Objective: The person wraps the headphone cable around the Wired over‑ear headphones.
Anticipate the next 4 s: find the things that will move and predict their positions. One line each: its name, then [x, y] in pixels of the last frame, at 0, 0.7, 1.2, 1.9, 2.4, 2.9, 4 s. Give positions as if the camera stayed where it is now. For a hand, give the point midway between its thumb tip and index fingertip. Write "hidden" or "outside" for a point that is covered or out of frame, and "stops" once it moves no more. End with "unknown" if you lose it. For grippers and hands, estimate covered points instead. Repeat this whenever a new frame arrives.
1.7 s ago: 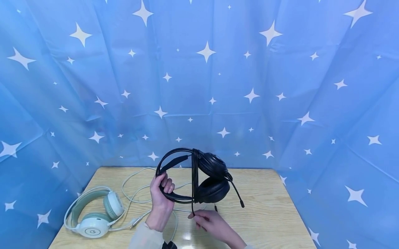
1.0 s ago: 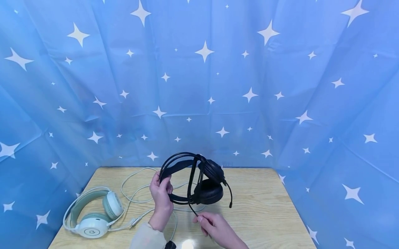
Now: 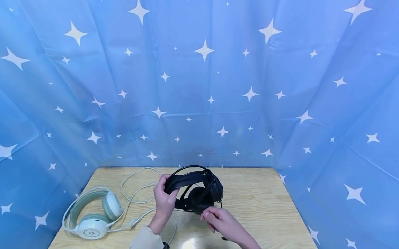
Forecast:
black over-ear headphones: [197, 190] [197, 197] [198, 199] [198, 202] [199, 206] stops
left hand: [183, 184] [185, 187] [185, 188] [186, 189] [185, 187] [190, 186] [193, 183]
right hand: [207, 219] [220, 210] [228, 203] [229, 196] [232, 194] [226, 188] [219, 190]

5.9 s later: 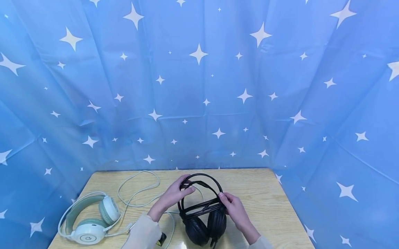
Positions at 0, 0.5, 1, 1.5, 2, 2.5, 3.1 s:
black over-ear headphones: [203, 210] [213, 200] [226, 193] [231, 195] stops
left hand: [197, 181] [181, 186] [167, 197] [164, 203] [162, 207] stops
right hand: [224, 195] [235, 191] [246, 187] [250, 191] [252, 189] [252, 188] [259, 189]

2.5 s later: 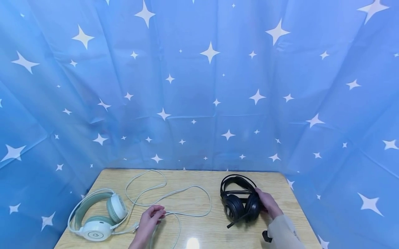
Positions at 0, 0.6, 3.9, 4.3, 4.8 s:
mint green and white headphones: [98, 215] [98, 215] hidden hidden [102, 202]
right hand: [261, 193] [269, 195] [271, 199] [270, 199] [267, 198]

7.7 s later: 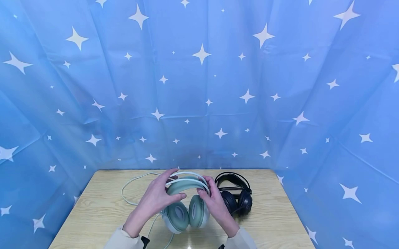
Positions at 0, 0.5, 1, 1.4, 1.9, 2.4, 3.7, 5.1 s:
mint green and white headphones: [186, 203] [187, 207] [187, 206] [184, 204] [176, 192] [166, 175] [174, 179] [157, 185]
left hand: [187, 182] [183, 189] [181, 189] [178, 185] [164, 175] [148, 167] [145, 167] [139, 168]
right hand: [203, 184] [199, 188] [198, 186] [200, 187] [218, 182] [221, 185] [209, 180] [209, 210]

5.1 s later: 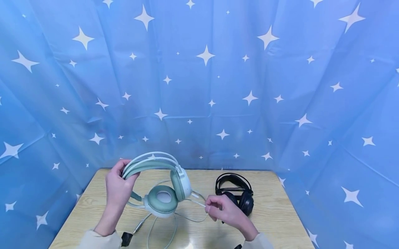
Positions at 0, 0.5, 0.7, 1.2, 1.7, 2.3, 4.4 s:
mint green and white headphones: [160, 185] [159, 188] [161, 188] [166, 196] [166, 200] [167, 206] [183, 176]
left hand: [143, 167] [145, 172] [149, 172] [158, 176] [161, 181] [160, 183] [154, 171]
right hand: [211, 211] [198, 213] [198, 209] [199, 200] [199, 199] [202, 194] [195, 205]

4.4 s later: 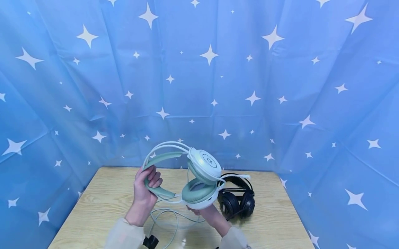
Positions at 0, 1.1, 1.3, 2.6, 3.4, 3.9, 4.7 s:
mint green and white headphones: [185, 176] [186, 171] [183, 168] [182, 188] [178, 196] [178, 200] [181, 208]
left hand: [156, 170] [162, 167] [162, 165] [171, 177] [169, 179] [170, 180] [165, 181]
right hand: [196, 205] [187, 206] [188, 210] [216, 197] [217, 194] [217, 192] [211, 188]

